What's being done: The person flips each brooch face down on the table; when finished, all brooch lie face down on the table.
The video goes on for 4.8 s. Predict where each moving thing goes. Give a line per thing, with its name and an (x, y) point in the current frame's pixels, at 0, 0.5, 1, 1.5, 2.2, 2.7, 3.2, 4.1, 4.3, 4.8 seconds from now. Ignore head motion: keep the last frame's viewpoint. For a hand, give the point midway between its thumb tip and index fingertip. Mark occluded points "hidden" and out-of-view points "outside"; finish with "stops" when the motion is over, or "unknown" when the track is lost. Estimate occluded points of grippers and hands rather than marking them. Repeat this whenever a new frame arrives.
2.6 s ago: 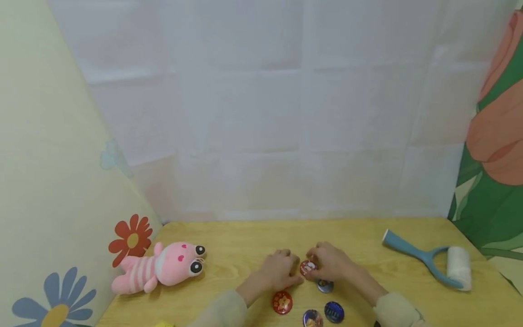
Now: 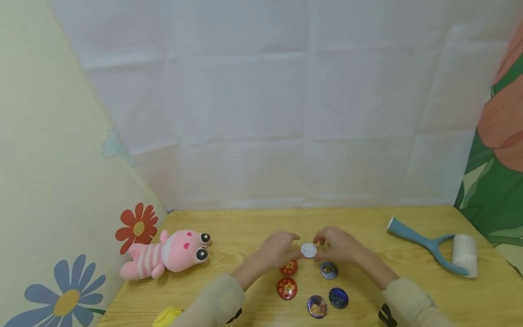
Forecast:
light blue round brooch: (328, 270) (328, 270) (330, 268) (330, 268) (331, 266) (331, 266) (331, 264) (327, 240) (325, 234) (324, 232)
left hand: (285, 246) (301, 264) (310, 271) (309, 271) (310, 269) (307, 267) (311, 261) (308, 237) (306, 234) (306, 232)
right hand: (296, 249) (310, 258) (313, 258) (313, 258) (314, 263) (313, 264) (312, 261) (310, 238) (309, 233) (308, 230)

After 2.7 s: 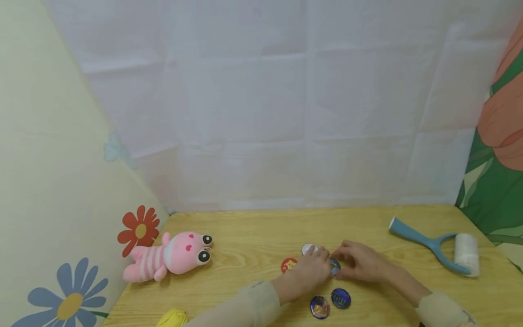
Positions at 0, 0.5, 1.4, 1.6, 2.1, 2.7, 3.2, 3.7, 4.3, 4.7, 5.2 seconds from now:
light blue round brooch: (333, 266) (334, 264) (329, 240) (327, 234) (326, 232) (327, 232) (327, 233) (328, 239) (330, 241) (328, 240) (325, 243)
left hand: (310, 267) (313, 262) (310, 238) (308, 235) (308, 233) (309, 234) (306, 232) (308, 235) (313, 240) (313, 242) (309, 245)
right hand: (315, 265) (314, 262) (312, 238) (311, 233) (310, 230) (311, 230) (312, 231) (311, 234) (313, 238) (310, 229) (309, 239)

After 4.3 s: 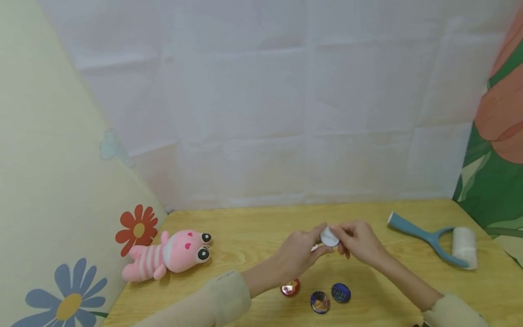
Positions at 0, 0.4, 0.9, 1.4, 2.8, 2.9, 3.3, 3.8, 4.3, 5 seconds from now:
light blue round brooch: (329, 237) (327, 236) (325, 239) (331, 236) (343, 253) (343, 253) (342, 257) (341, 257) hidden hidden
left hand: (313, 236) (312, 239) (308, 242) (313, 239) (319, 256) (318, 256) (318, 258) (315, 254) (271, 252) (267, 265)
right hand: (313, 234) (310, 226) (308, 235) (315, 233) (325, 249) (325, 250) (324, 253) (323, 252) (291, 242) (274, 260)

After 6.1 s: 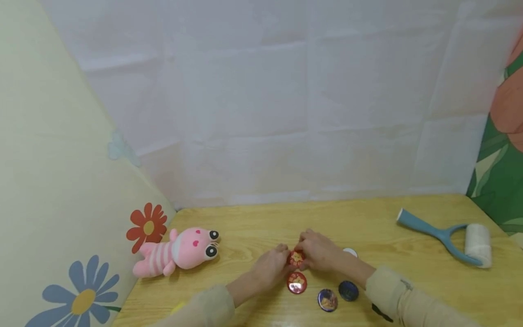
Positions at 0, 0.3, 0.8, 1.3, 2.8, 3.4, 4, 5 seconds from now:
red brooch with gold pattern: (297, 259) (295, 259) (295, 249) (292, 234) (296, 230) (295, 233) (293, 239) (292, 250)
left hand: (276, 261) (276, 262) (274, 250) (272, 233) (279, 231) (278, 233) (274, 240) (275, 254)
right hand: (280, 259) (280, 258) (278, 246) (276, 231) (284, 228) (279, 225) (278, 238) (277, 247)

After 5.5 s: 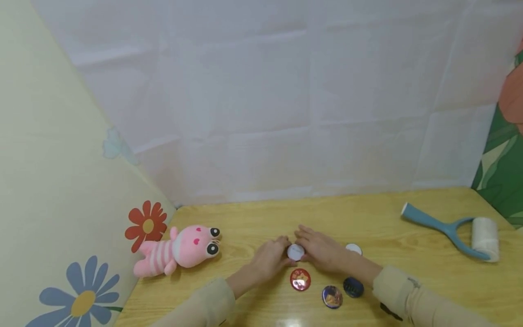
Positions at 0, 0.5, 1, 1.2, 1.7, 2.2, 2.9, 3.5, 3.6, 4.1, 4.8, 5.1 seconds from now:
left hand: (277, 254) (273, 251) (278, 282) (278, 283) (280, 284) (280, 281) (279, 279) (279, 275) (279, 274) (275, 269) (282, 273) (282, 271)
right hand: (280, 249) (284, 250) (290, 282) (290, 282) (286, 281) (283, 281) (284, 281) (285, 275) (286, 275) (283, 269) (285, 267) (284, 264)

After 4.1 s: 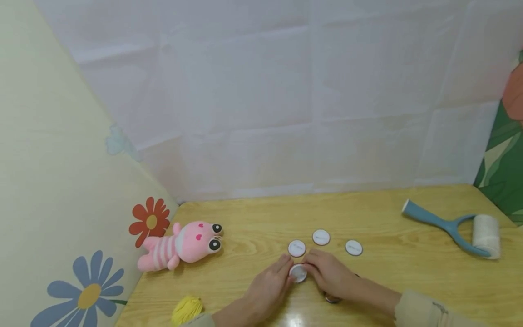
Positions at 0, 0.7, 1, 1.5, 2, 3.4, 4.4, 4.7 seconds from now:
left hand: (276, 265) (283, 269) (282, 267) (278, 271) (276, 275) (294, 279) (306, 291) (308, 290)
right hand: (284, 265) (286, 263) (285, 260) (280, 268) (277, 273) (306, 275) (308, 289) (309, 290)

